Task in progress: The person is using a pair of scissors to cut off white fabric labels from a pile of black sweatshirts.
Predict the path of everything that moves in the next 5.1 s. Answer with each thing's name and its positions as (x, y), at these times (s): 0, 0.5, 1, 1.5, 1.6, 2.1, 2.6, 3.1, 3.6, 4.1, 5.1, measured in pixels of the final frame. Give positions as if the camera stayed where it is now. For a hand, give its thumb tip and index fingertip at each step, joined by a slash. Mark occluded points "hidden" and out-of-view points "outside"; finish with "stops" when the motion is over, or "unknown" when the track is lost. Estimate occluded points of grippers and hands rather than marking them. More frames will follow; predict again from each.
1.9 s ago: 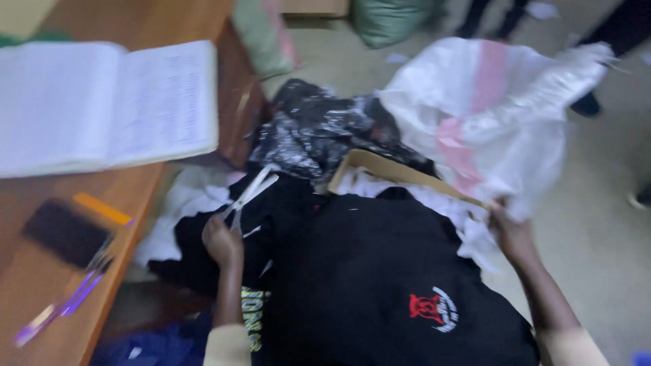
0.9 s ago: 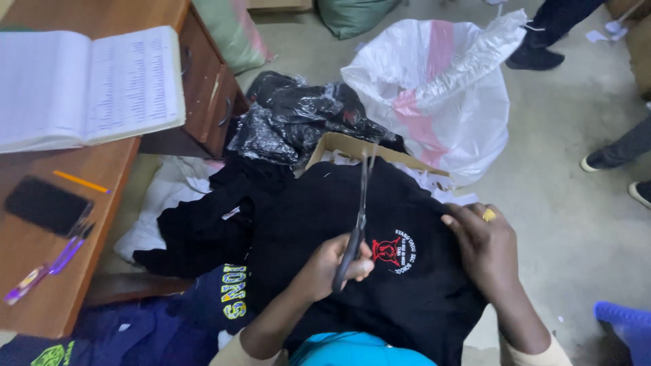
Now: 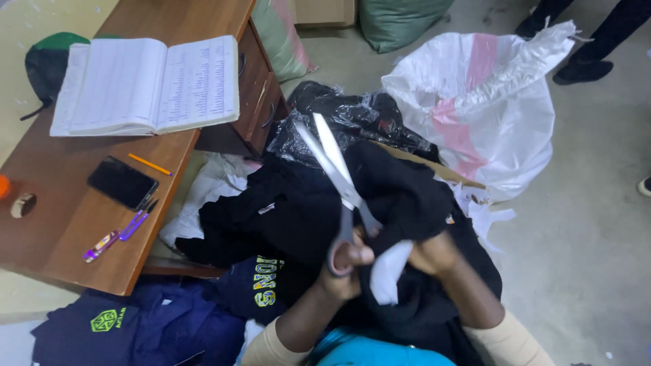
black-handled scissors: (349, 198) (334, 187) (337, 183) (383, 217) (360, 210) (347, 158) (372, 180) (366, 171) (333, 161) (376, 211) (333, 275)
black sweatshirt with red crest: (392, 234) (406, 246) (398, 247) (379, 244) (377, 251) (377, 250) (390, 245) (385, 247) (385, 246) (395, 243) (380, 229)
white fabric label pieces: (390, 270) (378, 245) (390, 215) (386, 179) (385, 178) (414, 213) (405, 214) (406, 209) (400, 201) (423, 206) (435, 226)
left hand: (367, 258)/(386, 230) (363, 229)/(363, 213) (356, 210)/(348, 204) (371, 251)/(364, 243) (350, 253)/(332, 220) (358, 205)/(347, 179) (389, 213)/(374, 195) (372, 223)/(367, 216) (366, 202)/(359, 188) (376, 240)/(377, 226) (307, 309)/(299, 298)
right hand: (392, 262)/(387, 264) (389, 235)/(387, 238) (411, 196)/(412, 186) (410, 145)/(410, 162) (417, 152)/(407, 167) (459, 208)/(451, 213) (432, 233)/(427, 246) (419, 208)/(413, 184) (429, 189)/(465, 147) (416, 207)/(407, 217) (435, 228)/(428, 224)

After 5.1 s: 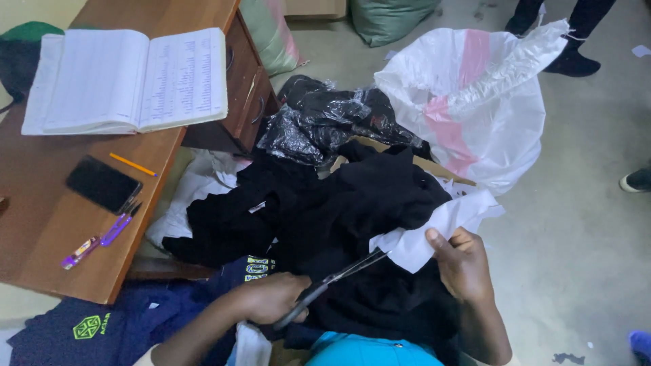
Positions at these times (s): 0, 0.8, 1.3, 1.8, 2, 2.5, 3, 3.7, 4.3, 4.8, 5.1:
black-handled scissors: (328, 282) (358, 264) (355, 262) (334, 273) (326, 275) (343, 279) (347, 272) (317, 193) (325, 163) (276, 171) (271, 208)
black sweatshirt with red crest: (376, 234) (380, 223) (385, 220) (384, 223) (382, 222) (381, 217) (373, 223) (380, 241) (364, 254) (369, 248) (384, 200)
white fabric label pieces: (432, 232) (418, 248) (422, 257) (432, 265) (427, 263) (402, 278) (413, 281) (445, 251) (409, 240) (396, 208) (454, 62)
left hand: (301, 317)/(292, 306) (329, 289)/(324, 282) (321, 288)/(319, 277) (290, 292)/(295, 282) (287, 301)/(288, 295) (307, 309)/(306, 308) (313, 300)/(307, 296) (350, 224)/(346, 214) (341, 217)/(340, 208) (309, 206)/(308, 202) (305, 250)/(309, 242)
right hand: (433, 234)/(426, 229) (406, 259)/(407, 266) (413, 276)/(408, 263) (430, 260)/(425, 266) (425, 263)/(423, 253) (390, 288)/(403, 263) (406, 277)/(420, 230) (444, 244)/(449, 229) (407, 257)/(387, 229) (394, 217)/(380, 209) (446, 53)/(443, 38)

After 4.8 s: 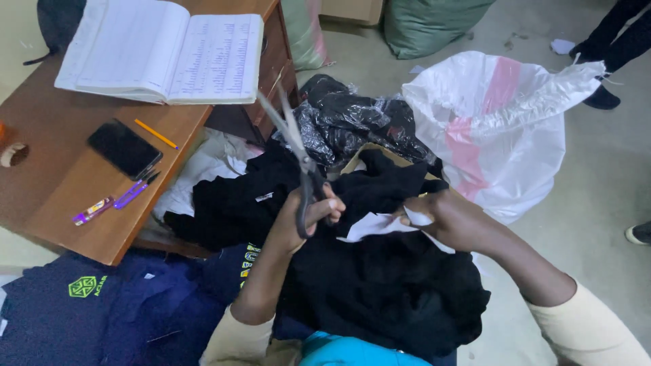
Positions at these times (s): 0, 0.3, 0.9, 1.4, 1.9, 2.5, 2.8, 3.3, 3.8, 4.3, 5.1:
black-handled scissors: (307, 166) (300, 201) (392, 212) (389, 286) (377, 273) (365, 276) (322, 183) (351, 188) (341, 221) (293, 205) (376, 218)
black sweatshirt with red crest: (387, 254) (410, 209) (373, 232) (382, 231) (378, 236) (375, 237) (383, 232) (390, 247) (390, 247) (388, 244) (410, 256)
white fabric label pieces: (419, 219) (502, 86) (441, 274) (457, 239) (421, 262) (433, 265) (397, 217) (477, 229) (395, 201) (461, 312) (392, 244)
left hand: (335, 204)/(334, 200) (328, 246)/(332, 239) (396, 247)/(390, 221) (371, 326)/(365, 315) (370, 307)/(359, 304) (327, 298)/(329, 285) (345, 192)/(338, 175) (367, 228)/(359, 213) (361, 269)/(362, 251) (316, 247)/(315, 228) (383, 260)/(387, 231)
right hand: (416, 227)/(403, 217) (495, 77)/(494, 62) (432, 264)/(436, 259) (463, 211)/(452, 210) (418, 244)/(411, 236) (429, 248)/(419, 238) (398, 224)/(394, 212) (472, 219)/(473, 215) (379, 227)/(379, 199) (440, 299)/(443, 304) (372, 265)/(392, 232)

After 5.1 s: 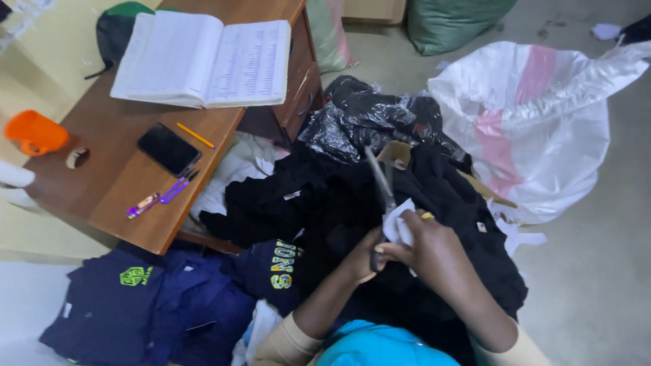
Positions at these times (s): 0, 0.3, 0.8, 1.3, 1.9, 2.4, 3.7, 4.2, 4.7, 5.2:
black-handled scissors: (389, 208) (370, 202) (364, 293) (357, 281) (343, 261) (328, 272) (388, 202) (287, 173) (271, 195) (330, 174)
black sweatshirt with red crest: (422, 244) (423, 243) (408, 248) (391, 241) (401, 236) (398, 232) (369, 227) (265, 163) (282, 194) (277, 187)
white fabric label pieces: (402, 232) (415, 248) (429, 252) (410, 267) (412, 271) (415, 268) (435, 277) (519, 252) (512, 210) (473, 196)
left hand: (396, 249)/(400, 221) (382, 249)/(388, 235) (342, 338)/(338, 332) (342, 317)/(334, 313) (308, 280)/(310, 269) (293, 293)/(294, 286) (375, 218)/(367, 210) (269, 189)/(263, 174) (266, 215)/(259, 207) (333, 194)/(320, 188)
right hand: (383, 252)/(402, 220) (402, 245)/(404, 243) (428, 228)/(421, 225) (403, 260)/(401, 262) (425, 267)/(417, 243) (409, 253)/(416, 235) (436, 268)/(432, 248) (524, 245)/(523, 226) (517, 205)/(517, 197) (466, 183)/(489, 189)

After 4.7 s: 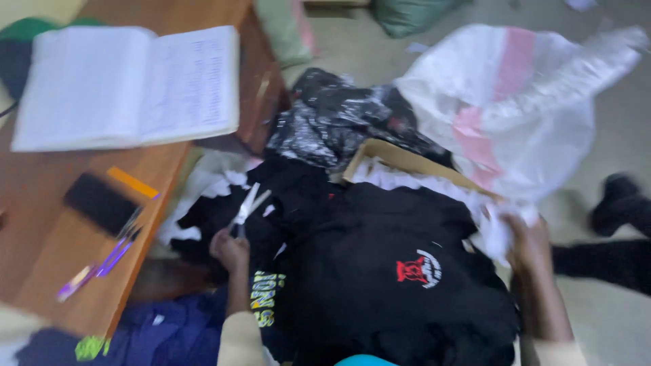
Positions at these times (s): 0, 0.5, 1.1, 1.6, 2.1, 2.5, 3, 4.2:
black-handled scissors: (242, 216) (303, 197) (375, 265) (346, 255) (415, 300) (369, 231) (334, 210) (390, 260)
black sweatshirt with red crest: (254, 213) (239, 225) stops
black sweatshirt with red crest: (392, 269) (392, 269) (400, 265) (429, 268) (413, 254) (432, 261) (429, 263) (418, 269)
white fabric label pieces: (503, 226) (458, 196) hidden hidden hidden hidden hidden hidden
white fabric label pieces: hidden hidden hidden hidden (438, 339) (407, 307) (393, 283) (447, 299)
left hand: (238, 239)/(230, 230) (308, 221)/(294, 214) (379, 315)/(371, 305) (386, 316)/(363, 273) outside/(397, 349) (387, 303)/(385, 277) (376, 255)/(364, 240) (411, 294)/(400, 285)
right hand: (510, 220)/(508, 210) (451, 184)/(475, 187) (513, 232)/(511, 199) (369, 323)/(354, 296) (405, 281)/(403, 277) (428, 283)/(425, 275) (419, 300)/(413, 287) (494, 287)/(521, 289)

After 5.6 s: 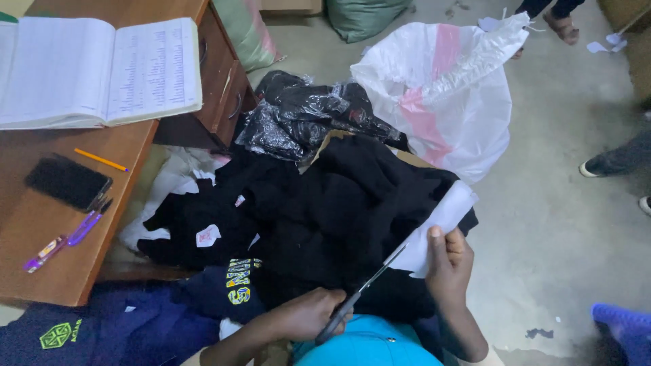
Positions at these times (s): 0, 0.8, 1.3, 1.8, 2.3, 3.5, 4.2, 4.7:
black-handled scissors: (358, 293) (369, 280) (348, 261) (350, 283) (354, 282) (354, 277) (343, 268) (316, 222)
white fabric label pieces: (435, 229) (410, 260) (422, 260) (422, 265) (408, 275) (412, 287) (448, 264) (422, 268)
left hand: (345, 326)/(339, 320) (350, 317)/(339, 315) (301, 260)/(298, 247) (312, 311)/(311, 301) (318, 309)/(313, 308) (313, 296)/(310, 291) (331, 293)/(325, 289) (349, 257)/(337, 258)
right hand: (435, 233)/(427, 226) (397, 271)/(394, 281) (486, 267)/(422, 243) (407, 279)/(409, 278) (391, 290)/(392, 280) (400, 291)/(405, 278) (449, 253)/(443, 247) (419, 274)/(416, 262)

